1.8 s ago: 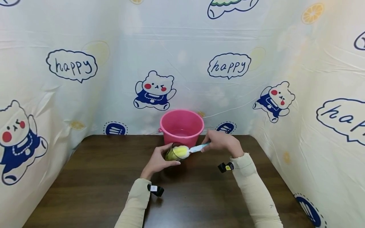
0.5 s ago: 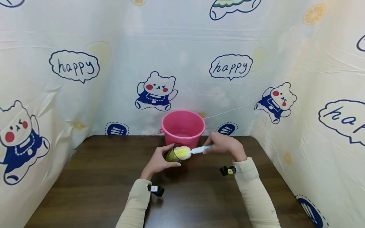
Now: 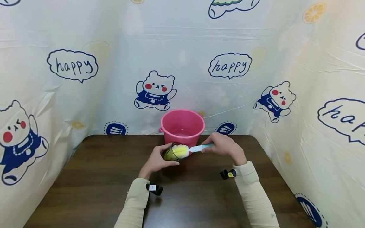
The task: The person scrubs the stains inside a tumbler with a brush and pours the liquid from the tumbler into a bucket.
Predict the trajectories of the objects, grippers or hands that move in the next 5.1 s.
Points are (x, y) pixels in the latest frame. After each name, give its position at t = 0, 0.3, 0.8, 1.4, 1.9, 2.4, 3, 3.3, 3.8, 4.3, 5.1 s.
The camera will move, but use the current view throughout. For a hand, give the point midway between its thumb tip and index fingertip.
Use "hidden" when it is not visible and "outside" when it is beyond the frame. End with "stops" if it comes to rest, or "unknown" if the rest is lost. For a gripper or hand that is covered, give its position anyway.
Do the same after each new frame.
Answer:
translucent dark tumbler: (172, 153) (170, 153) (174, 157) (168, 155) (171, 154) (174, 158) (176, 158) (177, 158) (178, 160) (180, 161) (178, 159)
sponge brush with blue handle: (191, 149) (189, 151) (188, 149) (189, 149) (192, 150) (193, 154) (195, 154) (196, 158) (197, 159) (197, 160) (195, 154)
left hand: (171, 152) (168, 152) (172, 156) (168, 154) (170, 154) (174, 157) (177, 158) stops
right hand: (196, 152) (193, 152) (192, 145) (195, 149) (197, 150) (198, 154) (199, 155) (201, 160) (202, 160) (203, 161) (200, 155)

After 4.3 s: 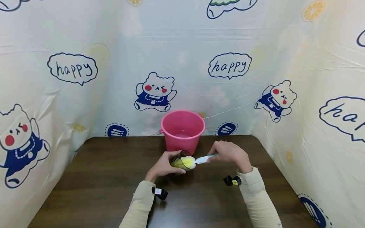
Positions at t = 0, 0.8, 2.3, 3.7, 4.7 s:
translucent dark tumbler: (180, 162) (179, 160) (173, 157) stops
sponge brush with blue handle: (197, 161) (196, 155) (192, 153) stops
left hand: (180, 161) (178, 159) (173, 156) stops
right hand: (203, 162) (200, 156) (196, 152) (198, 153) (198, 150)

